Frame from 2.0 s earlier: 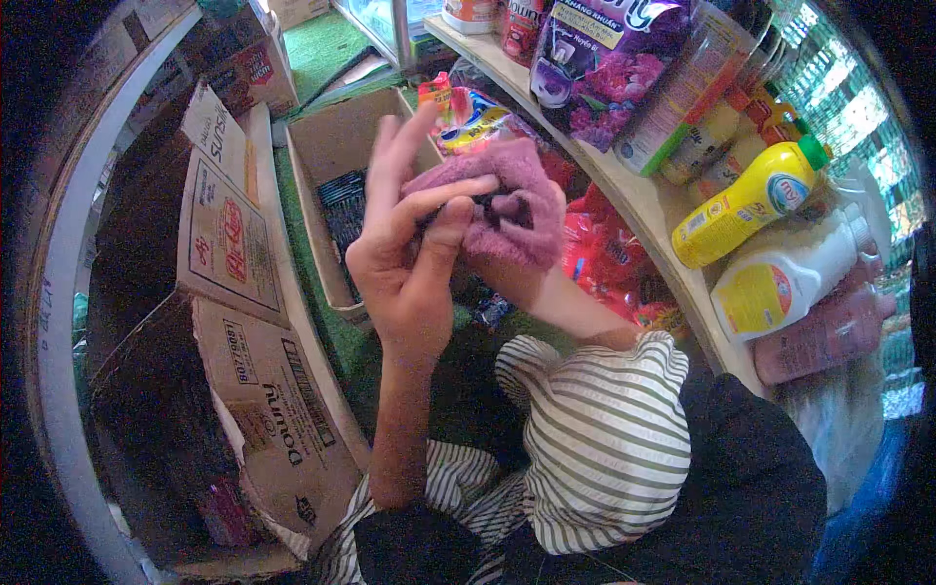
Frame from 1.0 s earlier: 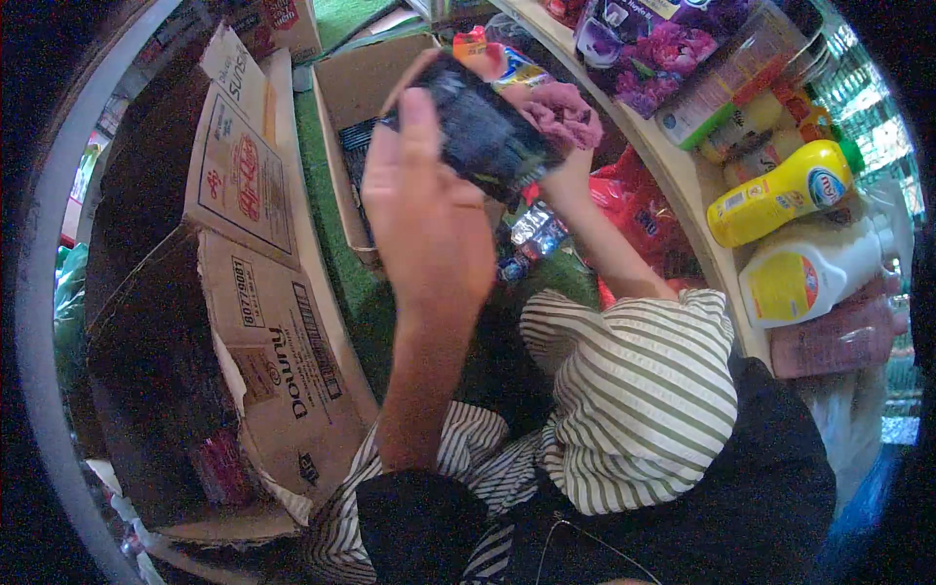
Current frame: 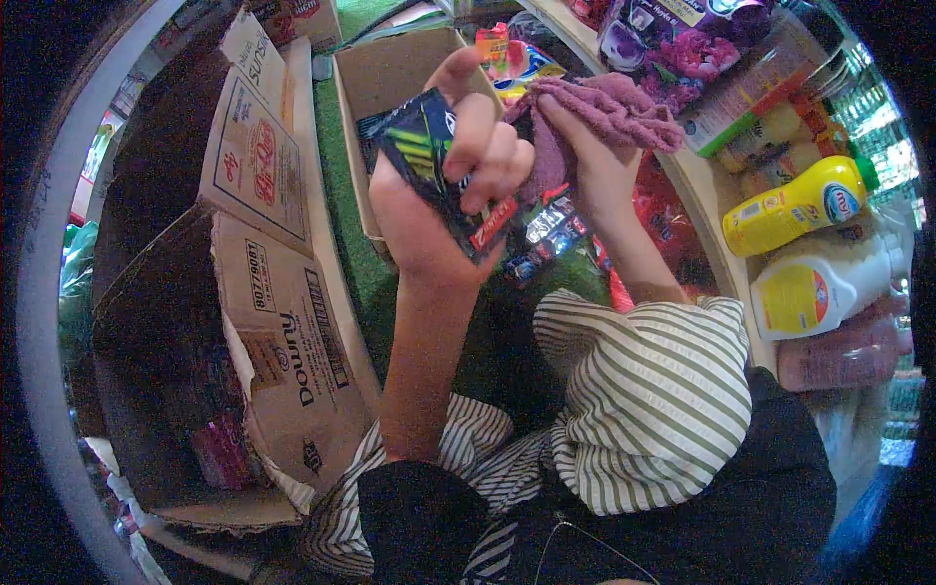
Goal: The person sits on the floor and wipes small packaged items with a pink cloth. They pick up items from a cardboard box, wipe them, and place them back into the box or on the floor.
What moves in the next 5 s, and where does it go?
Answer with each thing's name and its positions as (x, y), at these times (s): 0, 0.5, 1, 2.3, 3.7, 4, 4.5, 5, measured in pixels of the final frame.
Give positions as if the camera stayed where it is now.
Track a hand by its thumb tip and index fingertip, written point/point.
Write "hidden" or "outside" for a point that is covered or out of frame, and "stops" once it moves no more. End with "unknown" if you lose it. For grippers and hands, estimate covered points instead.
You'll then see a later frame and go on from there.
pink cloth: (597, 117) (630, 107) (647, 102) (620, 128) (633, 125) (607, 120) (629, 137) (611, 136)
black and green sachet strip: (446, 168) (482, 131) (511, 102) (577, 189) (549, 227) stops
black and green sachet: (448, 210) (448, 210) (448, 210) (448, 210) (448, 210) (448, 210) (443, 174) (436, 128)
left hand: (405, 106)/(471, 41) (559, 147)/(537, 148) (501, 117)/(491, 108) (584, 203)/(577, 204) (522, 148)/(507, 121) (457, 198)/(453, 180) (454, 240)/(451, 226) (446, 102)/(446, 102)
right hand: (544, 107)/(549, 87) (621, 72)/(606, 63) (698, 68)/(661, 46) (588, 115)/(592, 99) (603, 119)/(601, 100) (577, 121)/(574, 108) (604, 132)/(600, 122) (624, 117)/(601, 100)

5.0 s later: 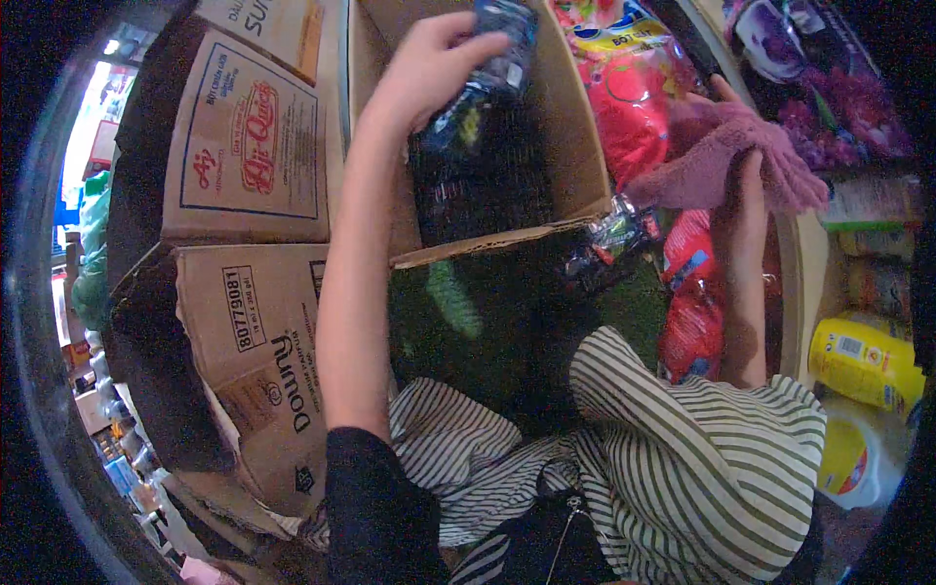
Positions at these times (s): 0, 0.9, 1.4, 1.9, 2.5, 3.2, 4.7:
pink cloth: (724, 158) (657, 45) (631, 138) hidden (438, 72) (745, 35) (601, 16)
blue X-Men sachet strip: (502, 41) (528, 63) (471, 26) (429, 68) (354, 76) (376, 91) (459, 83)
black and green sachet: (461, 124) hidden hidden (326, 410) (313, 377) (326, 373) (363, 374)
left hand: (498, 59)/(500, 56) (548, 168)/(557, 81) (523, 144)/(541, 83) (416, 97)/(461, 131) (389, 109)/(412, 95) (339, 108)/(396, 105) (453, 100)/(488, 90)
right hand: (752, 146)/(719, 97) (597, 19)/outside (568, 82)/outside unknown

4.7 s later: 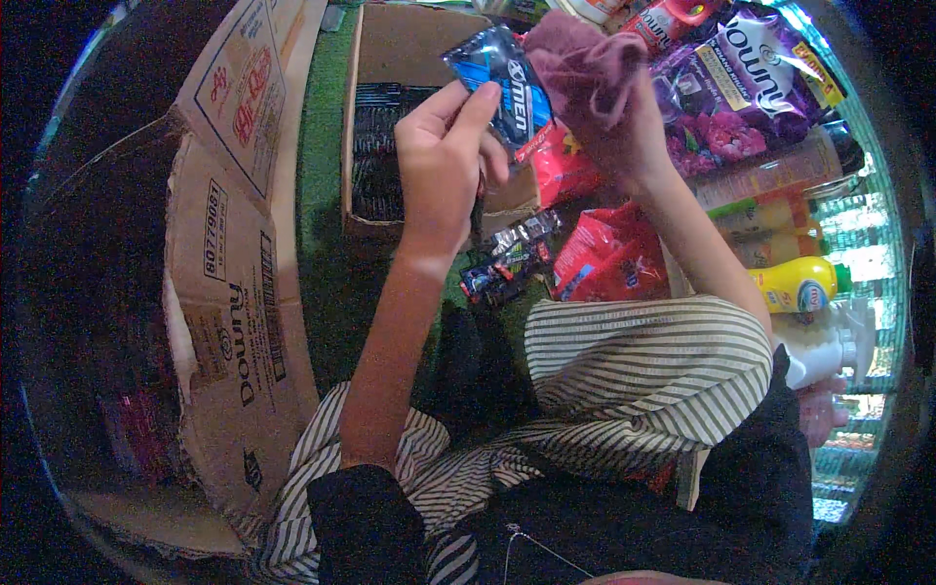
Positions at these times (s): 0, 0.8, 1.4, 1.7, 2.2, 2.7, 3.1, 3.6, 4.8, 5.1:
pink cloth: (585, 73) (519, 142) (516, 138) (505, 148) (519, 163) (516, 161) (517, 163) (517, 164) (520, 171) (520, 179)
blue X-Men sachet strip: (500, 85) (501, 90) (462, 75) (425, 77) (434, 92) (425, 91) (421, 91) (417, 92) stops
black and green sachet: (478, 205) (453, 187) (443, 192) (413, 182) (410, 179) (406, 178) (402, 177) stops
left hand: (496, 93)/(512, 95) (496, 90)/(493, 94) (435, 46)/(443, 66) (358, 40)/(384, 55) (348, 43)/(376, 76) (344, 48)/(371, 69) (338, 48)/(363, 70) (340, 44)/(354, 97) (299, 45)/(329, 83) (287, 53)/(315, 104)
right hand: (621, 51)/(564, 53) (498, 152)/(493, 140) (506, 173)/(467, 130) (502, 190)/(462, 147) (516, 196)/(475, 163) (519, 197)/(483, 158) (521, 196)/(484, 160) (522, 197)/(484, 158) (532, 202)/(490, 172) (529, 211)/(491, 183)

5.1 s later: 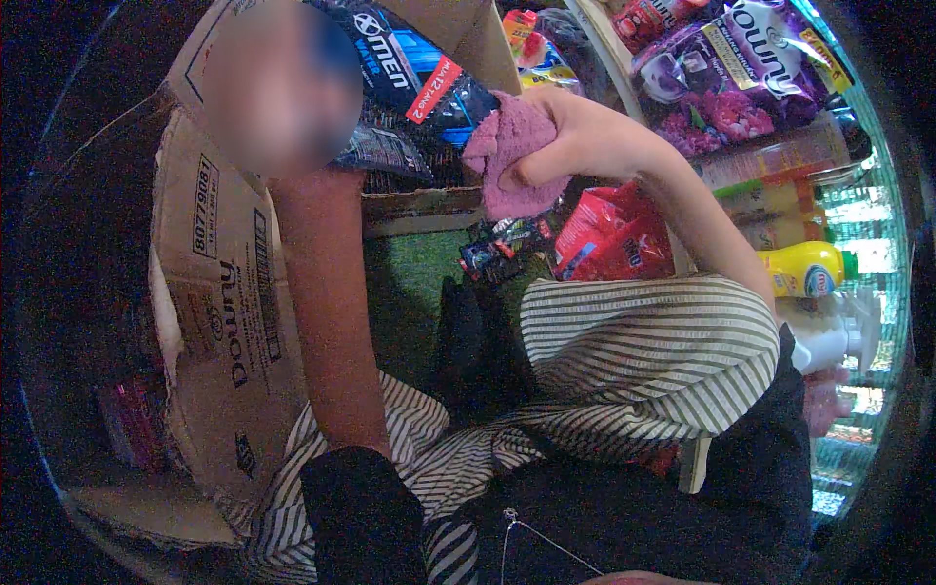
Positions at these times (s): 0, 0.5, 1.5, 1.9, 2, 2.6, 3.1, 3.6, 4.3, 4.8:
pink cloth: (515, 154) (529, 120) (586, 114) (589, 70) (586, 66) (601, 63) (580, 172) (563, 91) (512, 111) (588, 58)
blue X-Men sachet strip: (402, 70) (384, 119) (435, 70) (476, 63) (469, 64) (540, 31) (545, 164) hidden hidden hidden
black and green sachet: (388, 151) (334, 186) (367, 188) (350, 203) (346, 201) (355, 169) (368, 159) (397, 162) (441, 123) (453, 104)
left hand: (269, 34)/(299, 84) (207, 40)/(254, 44) outside/(433, 3) (437, 69)/(453, 64) (446, 83)/(451, 62) (344, 18)/(378, 15) (295, 11)/outside (295, 31)/(381, 1) (346, 71)/(398, 85) (435, 58)/(430, 46)
right hand: (526, 186)/(485, 158) (541, 166)/(487, 114) (569, 78)/(586, 57) (578, 47)/(602, 5) (576, 53)/(596, 5) (603, 78)/(596, 46) (599, 187)/(601, 165) (561, 117)/(542, 76) (492, 137)/(478, 69) (564, 48)/(570, 4)

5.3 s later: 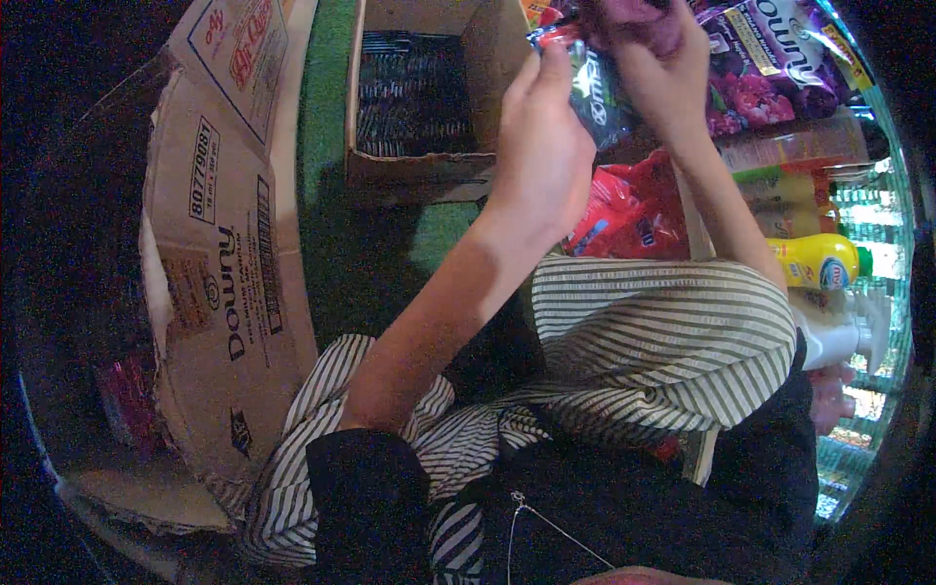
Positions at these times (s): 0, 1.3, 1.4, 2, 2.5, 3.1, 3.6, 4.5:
pink cloth: (636, 22) (568, 20) (542, 18) (541, 55) (533, 56) (539, 52) stops
open cardboard box of sachets: (436, 91) (436, 91) (436, 91) (461, 88) (429, 106) (441, 106) (446, 96) (450, 97)
left hand: (548, 35)/(584, 21) (541, 246)/(549, 193) (533, 244)/(541, 194) (552, 129)/(536, 133) (442, 137)/(447, 128) (461, 132)/(460, 129) (469, 139)/(465, 136) (469, 134)/(467, 131)
right hand: (610, 9)/outside outside (555, 0)/outside (533, 58)/(537, 16) (525, 64)/(528, 30) (527, 66)/(532, 32) (518, 63)/(528, 26) (517, 67)/(523, 26)

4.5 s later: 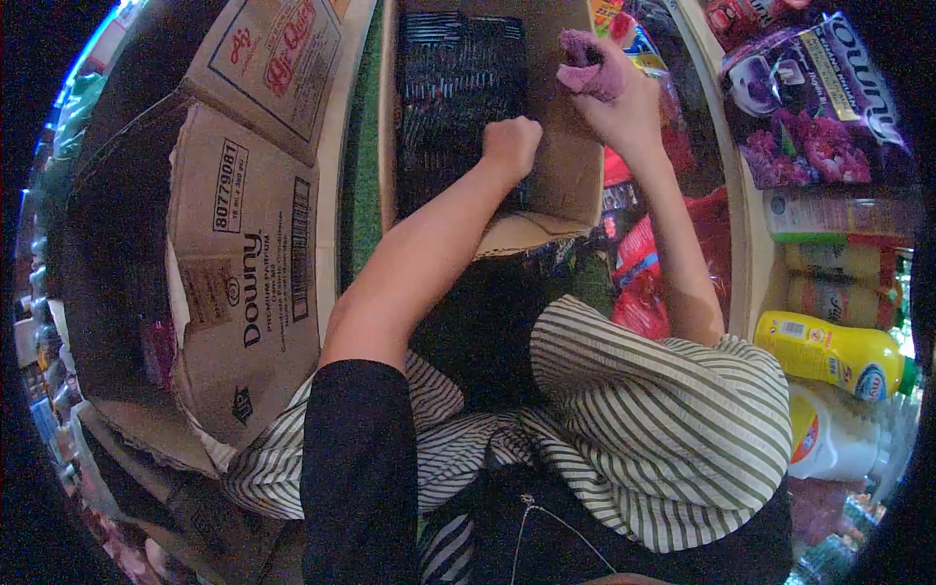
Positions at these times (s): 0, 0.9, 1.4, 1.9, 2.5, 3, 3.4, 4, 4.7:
pink cloth: (591, 66) (585, 70) (587, 65) (602, 60) (626, 32) (661, 7) (648, 40) (619, 33) (613, 44)
black and teal sachet strip: hidden hidden (508, 113) (461, 55) (533, 11) (589, 88) (537, 79) (504, 75) (532, 35)
open cardboard box of sachets: (486, 114) (506, 114) (522, 113) (498, 76) stops
left hand: (526, 144)/(525, 139) (512, 145)/(516, 139) (501, 73)/(497, 68) (411, 8)/outside (536, 32)/(564, 32) (558, 44)/(591, 52) (531, 11)/(541, 14) outside (537, 16)/outside
right hand: (567, 82)/(573, 37) (576, 76)/(585, 31) (583, 77)/(600, 28) (583, 66)/(616, 33) (600, 35)/(691, 14) (646, 27)/outside (674, 36)/outside (664, 30)/outside (539, 79)/outside

